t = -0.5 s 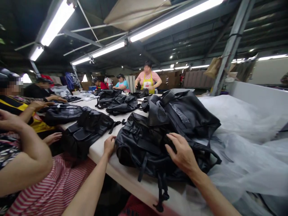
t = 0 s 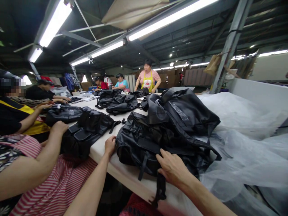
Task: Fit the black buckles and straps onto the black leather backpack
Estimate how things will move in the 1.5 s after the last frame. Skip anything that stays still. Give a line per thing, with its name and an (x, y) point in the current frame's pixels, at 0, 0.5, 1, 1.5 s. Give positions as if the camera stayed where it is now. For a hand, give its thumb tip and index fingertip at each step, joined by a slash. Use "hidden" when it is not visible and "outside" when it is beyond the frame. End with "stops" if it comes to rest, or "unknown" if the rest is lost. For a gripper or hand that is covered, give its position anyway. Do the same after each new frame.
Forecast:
black leather backpack: (155, 149) (153, 147) (152, 144) (150, 136)
left hand: (116, 138)/(118, 139) (115, 139)/(118, 139) (115, 146)/(117, 142) (141, 161)/(151, 150)
right hand: (160, 169)/(157, 159) (159, 145)/(156, 146) (161, 120)/(156, 119) (158, 106)/(156, 105)

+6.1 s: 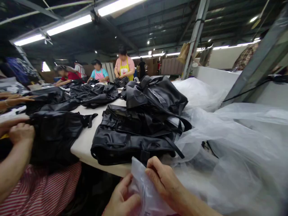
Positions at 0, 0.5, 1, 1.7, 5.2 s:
black leather backpack: (133, 138) (133, 138) (128, 131) (127, 130) (135, 136)
translucent printed plastic bag: (148, 192) (123, 200) (137, 179) (138, 168) hidden
left hand: (140, 194)/(142, 173) (109, 184)/(109, 181) (108, 172)/(105, 159) (130, 160)/(132, 149) (126, 147)/(131, 141)
right hand: (147, 170)/(149, 173) (150, 206)/(133, 185) (141, 141)/(133, 132) (138, 140)/(133, 131) unknown

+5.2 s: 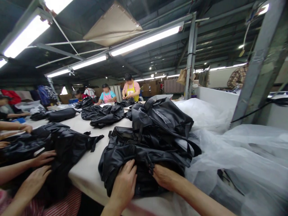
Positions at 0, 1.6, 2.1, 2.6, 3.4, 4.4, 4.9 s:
black leather backpack: (142, 161) (134, 164) (135, 163) (135, 162) (137, 163) (142, 162) (142, 162)
black plastic buckle: hidden hidden hidden hidden hidden (205, 215) outside
left hand: (133, 174)/(138, 167) (132, 183)/(133, 175) unknown

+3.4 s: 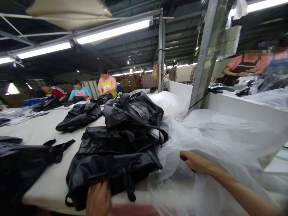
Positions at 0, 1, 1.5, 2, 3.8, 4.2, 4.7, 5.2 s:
black plastic buckle: hidden (168, 193) (164, 205) (154, 193) (119, 192) (122, 151) (131, 173) hidden
right hand: (180, 163)/(182, 167) (171, 188)/(176, 198) (168, 198)/(173, 210) (157, 187)/(164, 197) (116, 196)/(115, 198) (120, 139)/(115, 149) (126, 163)/(122, 179) (116, 150)/(116, 153)

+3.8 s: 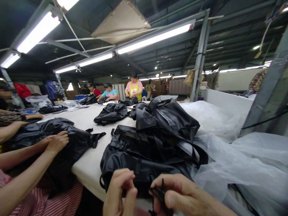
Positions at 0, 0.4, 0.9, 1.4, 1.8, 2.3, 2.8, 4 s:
black leather backpack: (144, 157) (142, 160) (144, 161) (144, 159) (144, 153) (141, 157) (142, 154) (131, 169)
black plastic buckle: (159, 195) (155, 154) (162, 180) hidden hidden hidden hidden hidden
left hand: (132, 184)/(133, 173) (135, 159)/(139, 161) (127, 212)/outside (118, 177)/(116, 170) (125, 154)/(118, 142) (115, 160)/(105, 153) (116, 150)/(115, 152) outside
right hand: (160, 198)/(153, 198) (156, 143)/(147, 150) (158, 168)/(152, 182) (148, 152)/(146, 154) (145, 130)/(144, 135) (144, 132)/(144, 138) (144, 131)/(144, 137) (145, 135)/(146, 140)

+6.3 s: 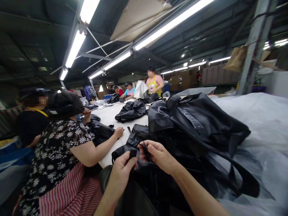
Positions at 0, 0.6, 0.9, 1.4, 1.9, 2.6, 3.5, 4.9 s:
black leather backpack: (148, 171) (140, 176) (141, 176) (142, 178) (143, 179) stops
black plastic buckle: (146, 152) (136, 165) (135, 167) (135, 171) (136, 172) hidden (123, 194) (127, 178)
left hand: (137, 157)/(139, 163) (135, 165)/(137, 170) (132, 168)/(133, 171) (135, 172)/(135, 177) (134, 173)/(135, 175) (131, 180)/(130, 180) (102, 185)/(98, 189) (122, 183)/(121, 169)
right hand: (146, 145)/(139, 147) (137, 168)/(131, 163) (136, 169)/(130, 164) (135, 168)/(136, 168) (136, 169)/(137, 169) (132, 176)/(134, 173) (121, 196)/(126, 189) (125, 180)/(126, 180)

